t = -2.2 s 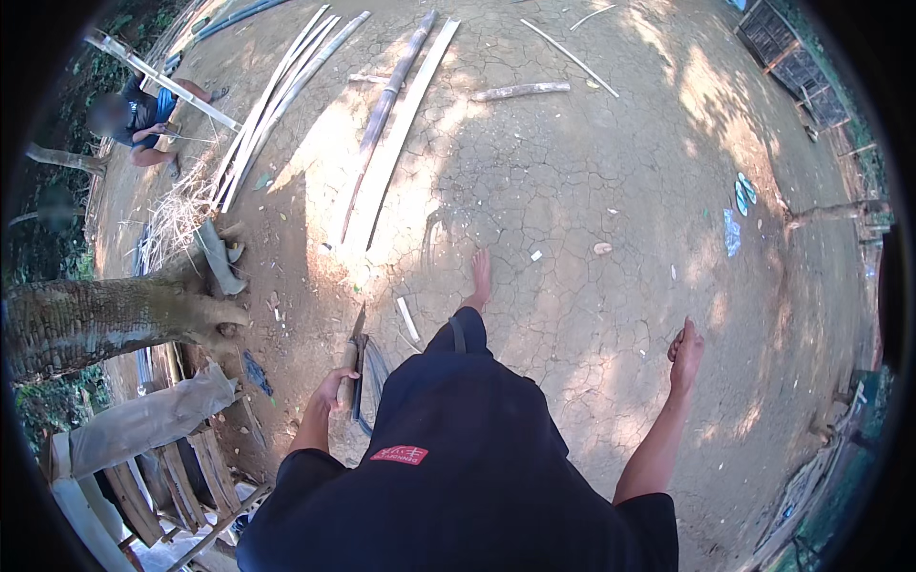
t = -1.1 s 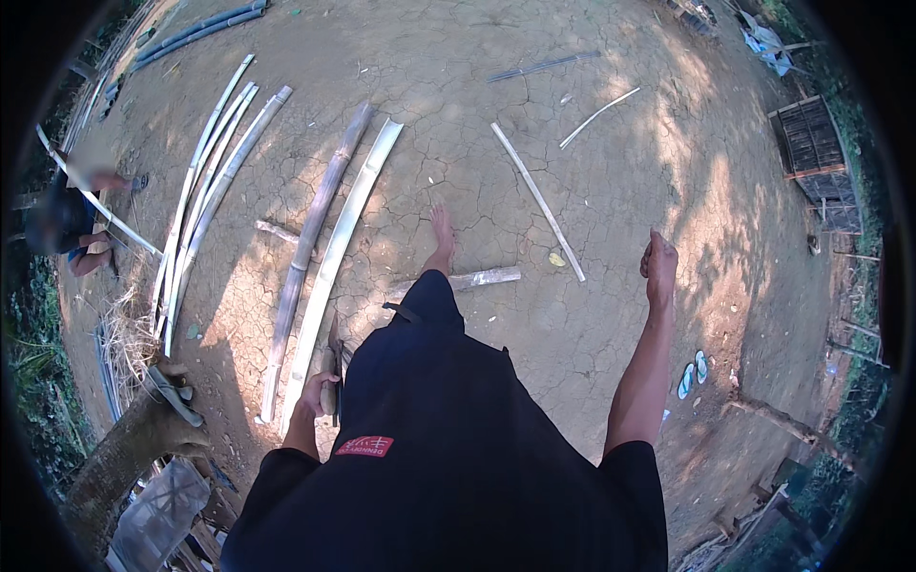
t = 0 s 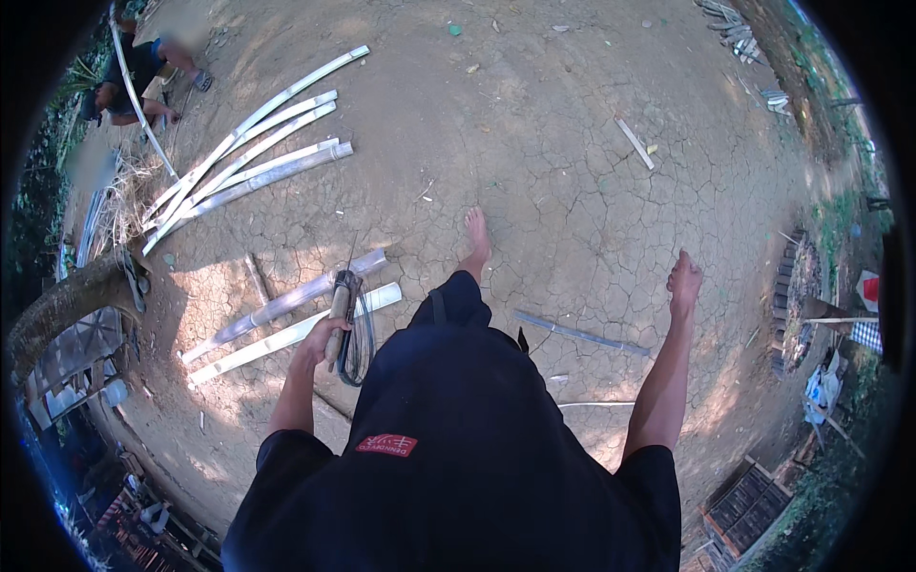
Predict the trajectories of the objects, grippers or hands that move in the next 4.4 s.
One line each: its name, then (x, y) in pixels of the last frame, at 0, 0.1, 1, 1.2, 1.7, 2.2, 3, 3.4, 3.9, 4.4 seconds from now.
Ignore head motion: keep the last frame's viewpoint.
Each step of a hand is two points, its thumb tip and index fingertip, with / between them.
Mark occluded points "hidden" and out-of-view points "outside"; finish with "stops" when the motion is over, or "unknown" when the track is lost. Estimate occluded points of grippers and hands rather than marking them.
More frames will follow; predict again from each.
machete with wooden handle and perforated blade: (345, 282) (363, 261) (483, 126) (458, 165) (459, 185) (458, 216) (462, 234) stops
coil of blue-grey wire: (356, 336) (374, 316) (503, 149) (497, 169) (491, 181) stops
pincer pliers with dark handles: (348, 332) (369, 309) (498, 145) (479, 178) (480, 197) (480, 197) (483, 192) (485, 190) (496, 167) (509, 205)
left hand: (347, 325)/(350, 324) (370, 304)/(372, 304) (500, 148)/(496, 148) (475, 184)/(475, 182) (477, 207)/(471, 206) (486, 232)/(475, 236) (492, 235)/(486, 236) (485, 238)/(482, 235) (468, 246)/(460, 248) (462, 240)/(460, 239)
right hand: (682, 249)/(680, 269) (660, 203)/(662, 223) (552, 111)/(561, 113) (527, 128)/(537, 128) (483, 138)/(492, 136) (456, 136)/(455, 133) (483, 186)/(484, 187) (485, 187)/(480, 188) (509, 153)/(495, 156) (506, 207)/(506, 207)

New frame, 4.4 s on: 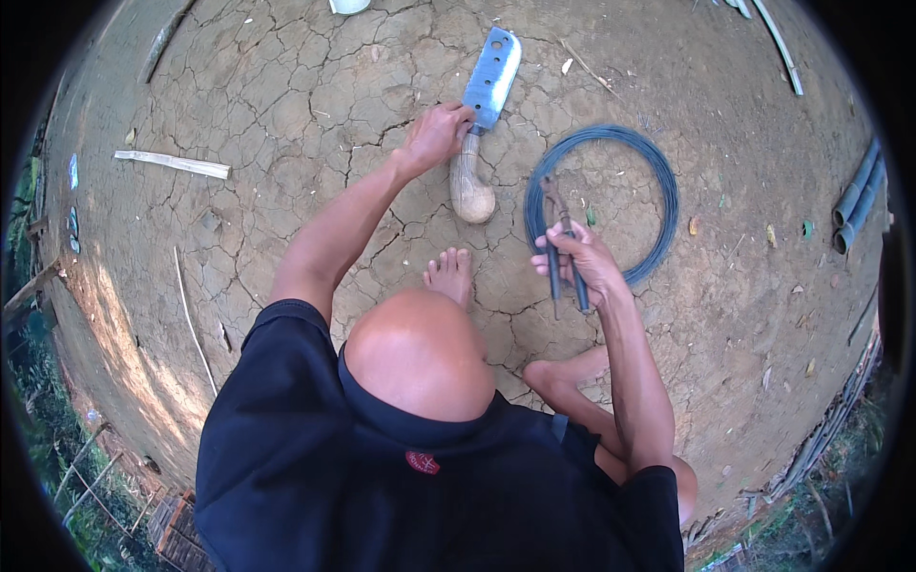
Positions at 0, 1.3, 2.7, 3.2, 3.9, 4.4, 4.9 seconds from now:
machete with wooden handle and perforated blade: (479, 123) (430, 171) (430, 170) (432, 175) stops
pincer pliers with dark handles: (563, 243) (486, 241) (461, 220) (461, 220) (477, 241) (469, 261) (472, 231)
left hand: (466, 125)/(470, 120) (413, 194)/(405, 180) (419, 182)/(419, 178) stops
right hand: (550, 232)/(548, 231) (488, 254)/(475, 241) (454, 239)/(470, 247) (465, 246)/(479, 250) (474, 260)/(493, 272) (464, 268)/(461, 257) (477, 252)/(479, 231)

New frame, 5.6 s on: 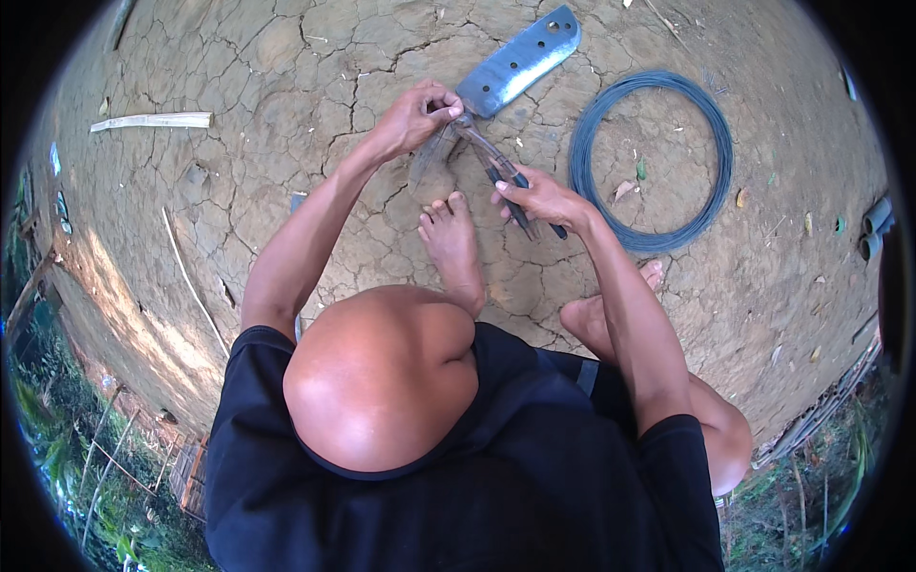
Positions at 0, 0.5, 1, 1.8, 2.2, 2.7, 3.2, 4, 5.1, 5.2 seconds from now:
machete with wooden handle and perforated blade: (472, 104) (474, 104) (472, 105) (472, 105) (473, 102) (476, 105) (473, 93) (380, 77) stops
pincer pliers with dark handles: (504, 173) (504, 163) (492, 159) (498, 168) (507, 162) (501, 200) (532, 214) stops
small piece of thin wire: hidden hidden hidden hidden hidden (476, 147) (504, 140) (466, 111) (522, 156) (519, 181)
left hand: (460, 113)/(457, 113) (455, 124)/(447, 124) (528, 162)/(519, 176) (469, 148)/(469, 136) (446, 113)/(455, 109) (463, 134)/(430, 108) (453, 151)/(438, 128) (385, 121)/(360, 114) (507, 147)/(495, 156) (505, 171)/(489, 171)
right hand: (496, 185)/(490, 177) (497, 184)/(519, 197) (506, 196)/(510, 195) (514, 204)/(518, 208) (538, 196)/(542, 192) (511, 231)/(511, 198) (495, 145)/(508, 110) (475, 140)/(473, 128) (551, 177)/(545, 176) (538, 191)/(536, 193)

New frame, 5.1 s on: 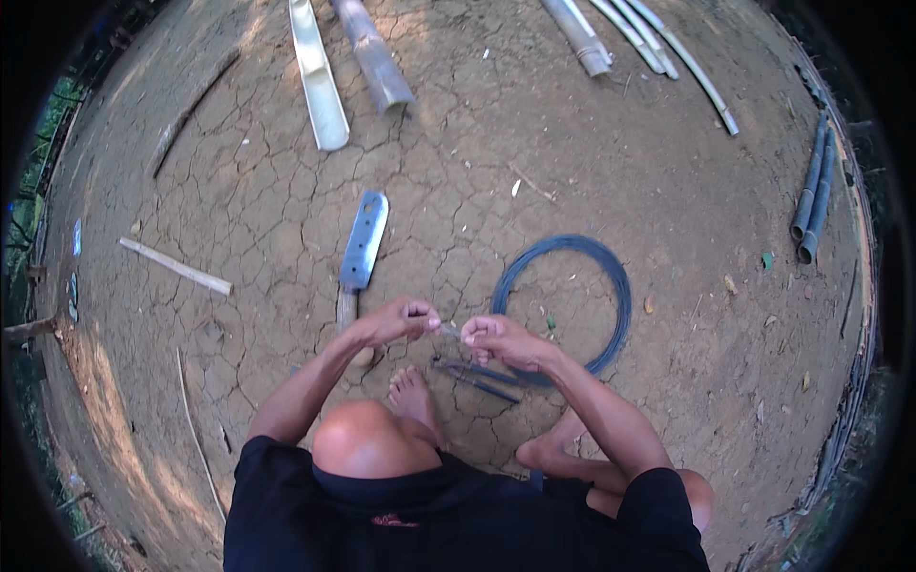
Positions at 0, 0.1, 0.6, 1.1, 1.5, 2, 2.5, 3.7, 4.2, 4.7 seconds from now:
small piece of thin wire: (449, 332) (453, 351) (441, 317) (433, 319) (435, 333) (432, 337) (429, 335) hidden hidden hidden
left hand: (439, 328)/(434, 336) (441, 345)/(433, 347) (402, 310)/(395, 310) (426, 306)/(428, 307) (423, 314)/(425, 311) (421, 325)/(418, 324) (424, 342)/(421, 335) unknown
right hand: (468, 342)/(466, 342) (466, 355)/(466, 357) (457, 332)/(458, 336) (439, 328)/(441, 326) (443, 340)/(444, 337) stops

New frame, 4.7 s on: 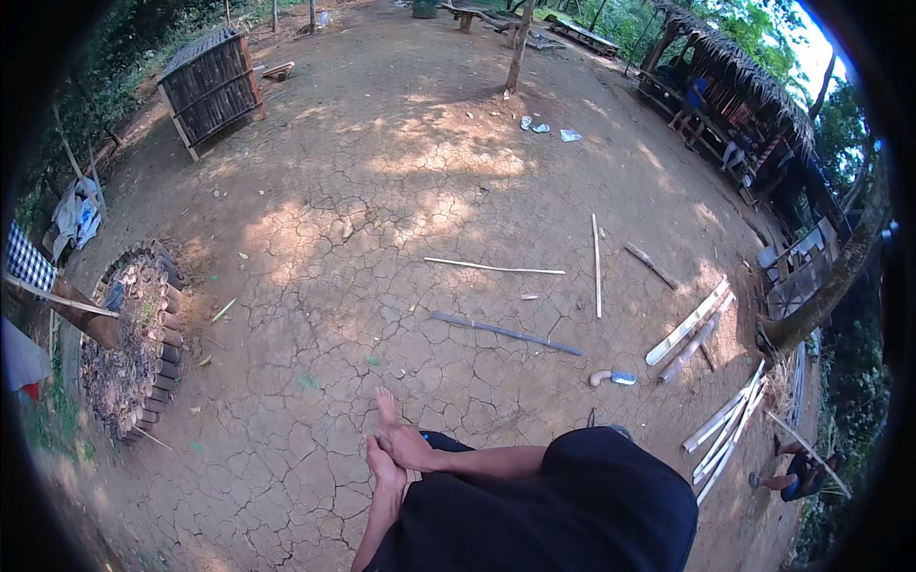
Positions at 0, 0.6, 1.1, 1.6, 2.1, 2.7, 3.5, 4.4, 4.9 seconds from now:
small piece of thin wire: (396, 423) (255, 363) hidden hidden hidden hidden hidden hidden hidden
left hand: (365, 437)/(382, 429) (251, 379)/(254, 377) (115, 347)/(128, 349) (281, 374)/(283, 377) (266, 362)/(266, 367) (386, 368)/(380, 371) (588, 416)/(590, 415) (593, 380)/(585, 368) (593, 379)/(593, 366)
right hand: (377, 442)/(380, 440) (249, 355)/(248, 347) (400, 314)/(406, 317) (319, 339)/(328, 347) (415, 543)/(411, 543) (450, 518)/(442, 521) (615, 494)/(615, 499) (577, 423)/(588, 423) (580, 424)/(589, 423)

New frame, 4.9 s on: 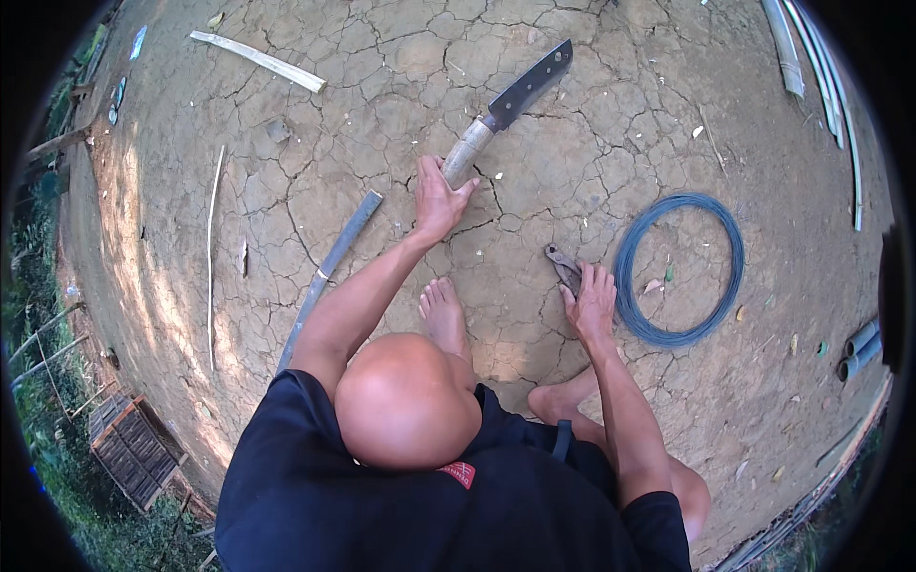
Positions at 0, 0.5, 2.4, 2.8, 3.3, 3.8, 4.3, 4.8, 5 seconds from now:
machete with wooden handle and perforated blade: (495, 120) (512, 128) (518, 131) (503, 124) (499, 127) (504, 126) (502, 121) (505, 129) (527, 146)
pincer pliers with dark handles: (571, 277) (561, 278) (532, 203) (561, 210) (568, 253) (562, 255) (547, 245) (549, 258) (549, 258)
left hand: (478, 182)/(443, 165) (484, 188)/(460, 169) (485, 191)/(476, 176) (488, 188)/(479, 185) (462, 164)/(494, 174) (469, 165)/(497, 170) (475, 177)/(463, 172) (474, 182)/(459, 167) (492, 199)/(479, 174)
right hand: (567, 290)/(584, 263) (560, 264)/(559, 255) (518, 206)/(531, 223) (535, 210)/(543, 234) (553, 252)/(558, 267) (548, 260)/(561, 263) (544, 275)/(566, 253) (592, 245)/(606, 235) (699, 230)/(699, 228)

